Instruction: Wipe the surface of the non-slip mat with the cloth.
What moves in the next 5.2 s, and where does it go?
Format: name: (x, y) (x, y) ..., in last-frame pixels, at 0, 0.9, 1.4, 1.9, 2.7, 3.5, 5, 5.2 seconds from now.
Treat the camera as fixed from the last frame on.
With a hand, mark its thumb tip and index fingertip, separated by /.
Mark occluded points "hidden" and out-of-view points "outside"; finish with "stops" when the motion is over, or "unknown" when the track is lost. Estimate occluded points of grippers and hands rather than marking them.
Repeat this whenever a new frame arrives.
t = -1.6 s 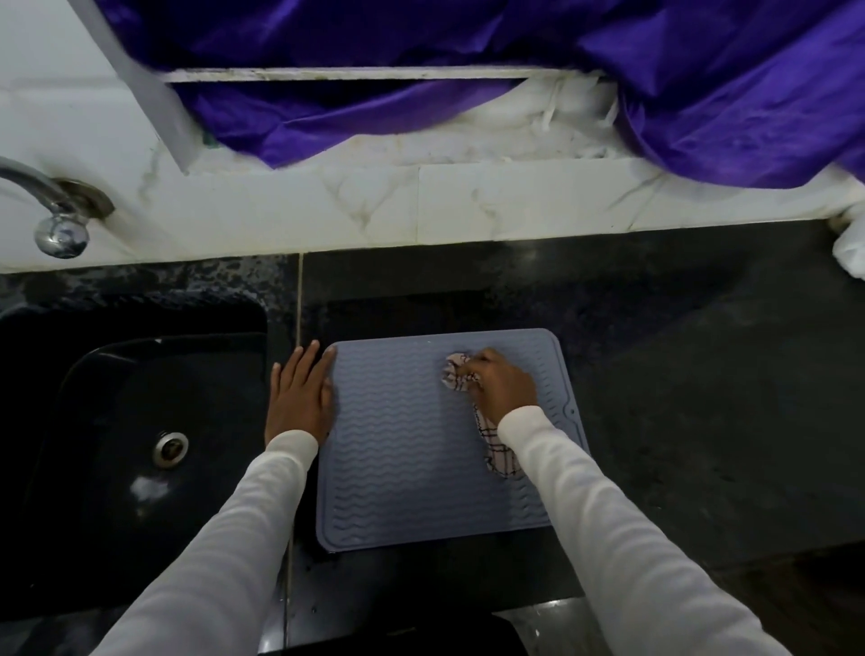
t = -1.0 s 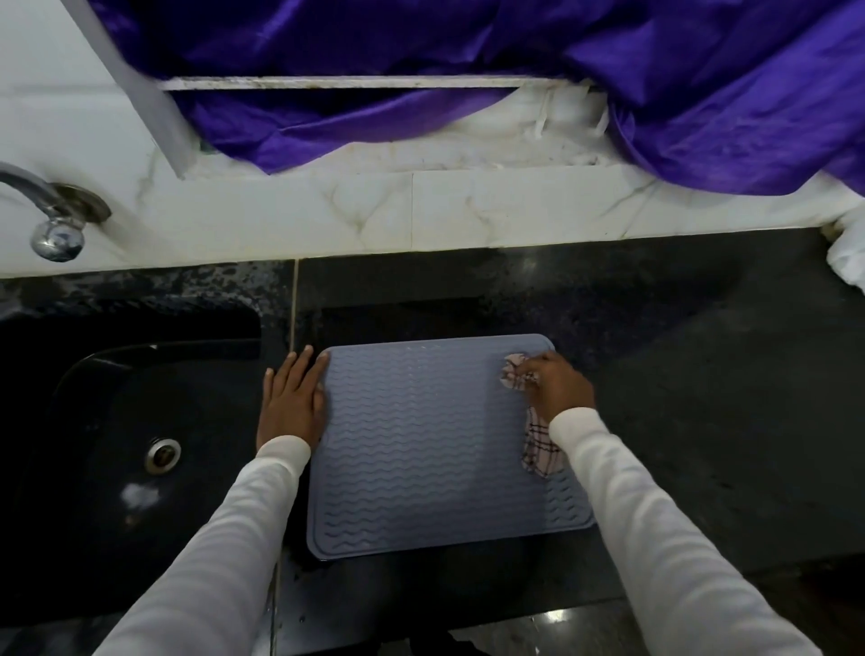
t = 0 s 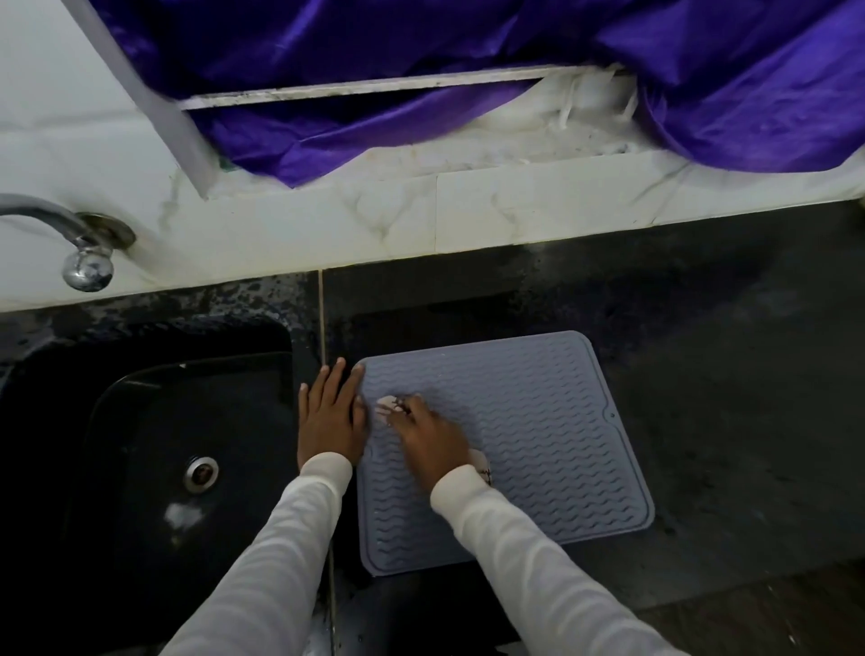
plaid cloth: (399, 413) (567, 418) (406, 465) (595, 437) (607, 437) (601, 433) (475, 443) (546, 441)
right hand: (410, 451)/(393, 412) (543, 372)/(549, 362) (397, 430)/(392, 413) (568, 400)/(576, 391) (602, 398)/(607, 386) (599, 399)/(613, 383) (468, 424)/(457, 410) (532, 408)/(524, 394)

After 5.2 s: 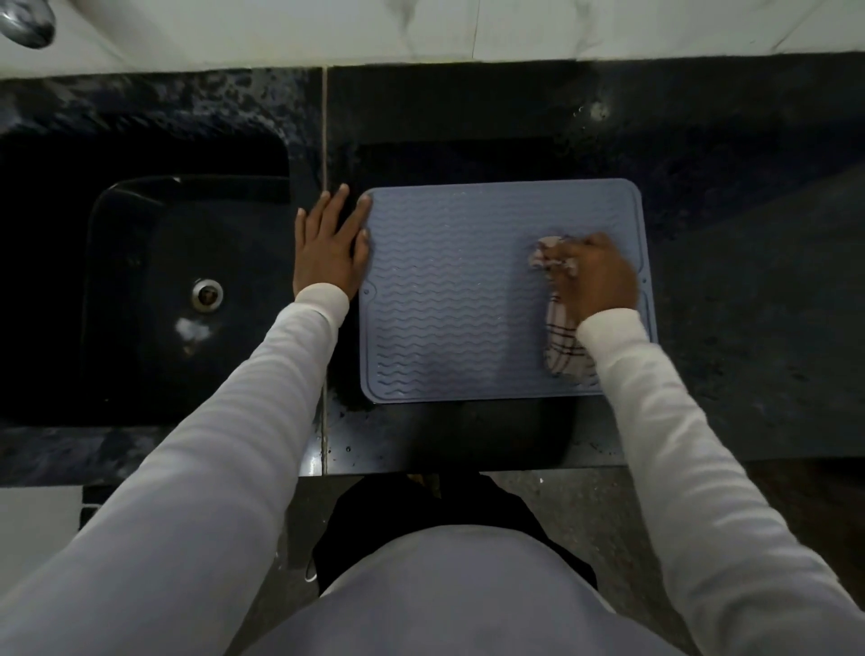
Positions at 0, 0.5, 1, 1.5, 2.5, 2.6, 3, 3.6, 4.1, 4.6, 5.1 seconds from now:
plaid cloth: (558, 306) (615, 304) (412, 289) (560, 317) (386, 326) (417, 335) (547, 346) (411, 367) (582, 366) (406, 367) (614, 367)
left hand: (361, 232)/(362, 197) (362, 235)/(362, 199) (370, 236)/(362, 200) (371, 235)/(365, 200) (370, 235)/(362, 199) (370, 235)/(363, 200) (369, 237)/(362, 201) (381, 300)/(374, 260) (378, 303)/(371, 263) (367, 296)/(363, 255) (362, 295)/(359, 254)
right hand: (551, 268)/(546, 252) (605, 256)/(614, 245) (410, 299)/(400, 279) (552, 283)/(544, 270) (389, 333)/(383, 305) (412, 325)/(407, 298) (531, 310)/(540, 294) (399, 344)/(397, 330) (557, 325)/(561, 309) (403, 346)/(402, 333) (583, 325)/(596, 316)

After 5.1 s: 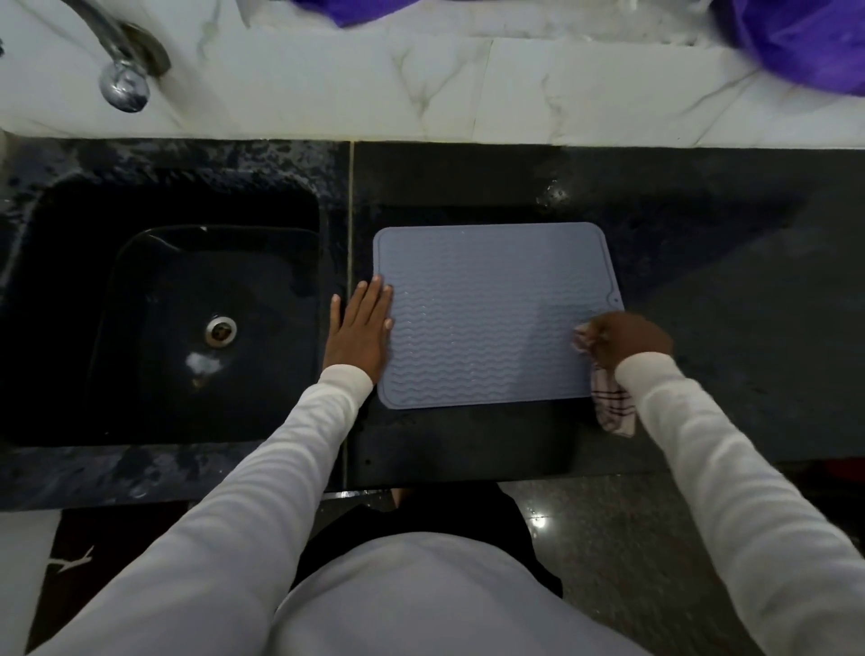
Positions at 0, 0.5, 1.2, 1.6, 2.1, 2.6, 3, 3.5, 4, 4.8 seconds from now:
plaid cloth: (605, 380) (471, 337) (526, 321) (601, 317) (404, 325) (400, 366) (439, 322) (409, 324) (463, 314) (389, 330)
left hand: (383, 319)/(382, 284) (385, 308)/(385, 283) (381, 312)/(380, 279) (382, 310)/(381, 278) (372, 292)/(380, 268) (381, 304)/(377, 265) (378, 294)/(380, 264) (372, 291)/(377, 261) (380, 291)/(374, 265) (381, 288)/(387, 256)
right hand: (576, 344)/(586, 338) (464, 298)/(464, 282) (526, 311)/(517, 288) (606, 303)/(605, 291) (406, 295)/(402, 268) (393, 340)/(389, 312) (443, 300)/(448, 282) (410, 292)/(411, 272) (470, 290)/(460, 263) (385, 292)/(391, 287)

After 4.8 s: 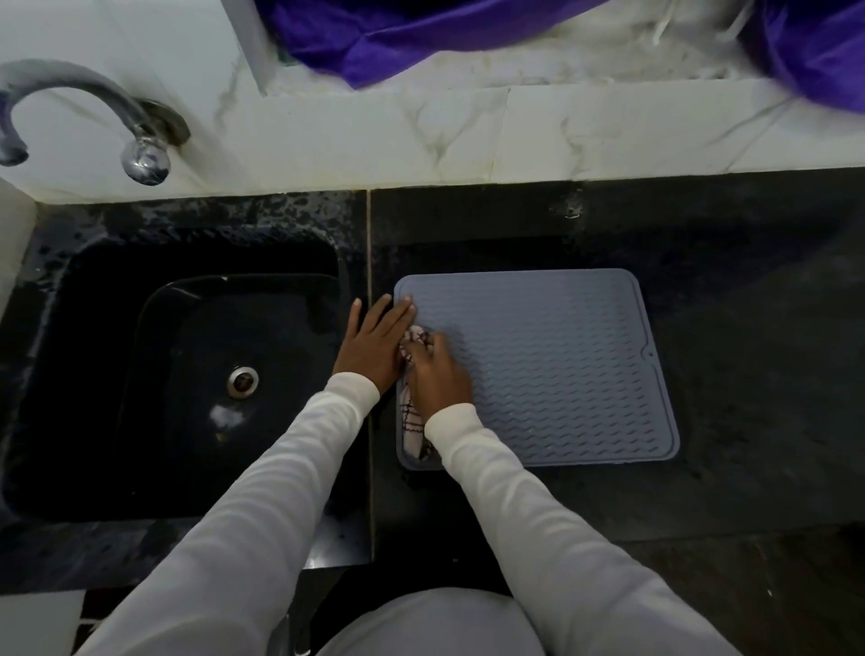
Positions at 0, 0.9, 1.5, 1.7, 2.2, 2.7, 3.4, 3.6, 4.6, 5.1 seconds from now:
plaid cloth: (412, 390) (509, 377) (469, 416) (557, 404) (434, 437) (549, 412) (585, 404) (418, 445) (609, 408) (512, 409)
left hand: (402, 343)/(407, 309) (405, 336)/(409, 306) (400, 337)/(405, 301) (400, 335)/(405, 300) (422, 339)/(408, 308) (422, 342)/(407, 310) (423, 342)/(407, 309) (418, 341)/(408, 310) (416, 338)/(405, 305) (428, 340)/(407, 309)
right hand: (407, 352)/(413, 343) (516, 348)/(517, 327) (477, 388)/(479, 355) (561, 386)/(569, 355) (432, 399)/(432, 377) (538, 381)/(541, 360) (591, 372)/(586, 351) (424, 407)/(421, 385) (612, 382)/(615, 361) (507, 382)/(501, 361)

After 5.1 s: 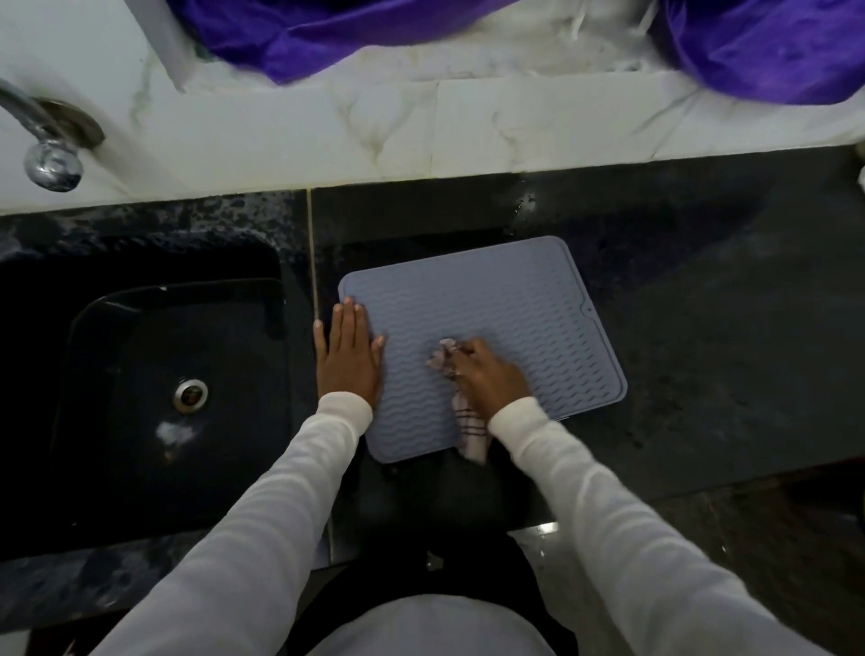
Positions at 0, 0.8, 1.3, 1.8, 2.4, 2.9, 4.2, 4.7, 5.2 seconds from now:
plaid cloth: (462, 398) (466, 352) (425, 348) (585, 317) (378, 325) (556, 280) (561, 288) (549, 330) (402, 380)
right hand: (455, 372)/(450, 352) (458, 327)/(449, 305) (429, 333)/(418, 301) (587, 302)/(586, 291) (373, 302)/(367, 290) (553, 259)/(559, 253) (567, 272)/(570, 252) (550, 310)/(551, 287) (405, 358)/(397, 333)

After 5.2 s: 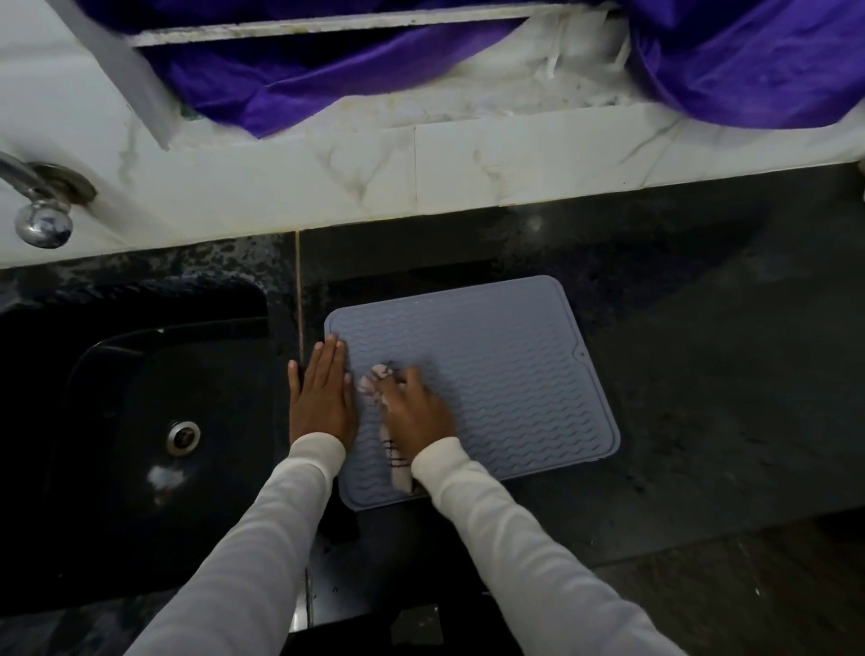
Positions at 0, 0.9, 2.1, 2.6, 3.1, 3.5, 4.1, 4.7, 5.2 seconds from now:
plaid cloth: (387, 423) (460, 422) (633, 421) (398, 396) (375, 356) (374, 346) (335, 349) (475, 325) (369, 411)
left hand: (346, 375)/(337, 342) (349, 374)/(338, 342) (344, 397)/(332, 362) (328, 350)/(320, 313) (340, 358)/(335, 318) (332, 356)/(332, 325) (348, 368)/(336, 329) (337, 353)/(337, 325) (345, 359)/(332, 324)
right hand: (389, 401)/(381, 375) (452, 392)/(443, 377) (637, 403)/(649, 374) (389, 370)/(390, 345) (369, 318)/(376, 305) (373, 316)/(374, 296) (333, 327)/(339, 305) (482, 293)/(484, 285) (373, 384)/(369, 354)

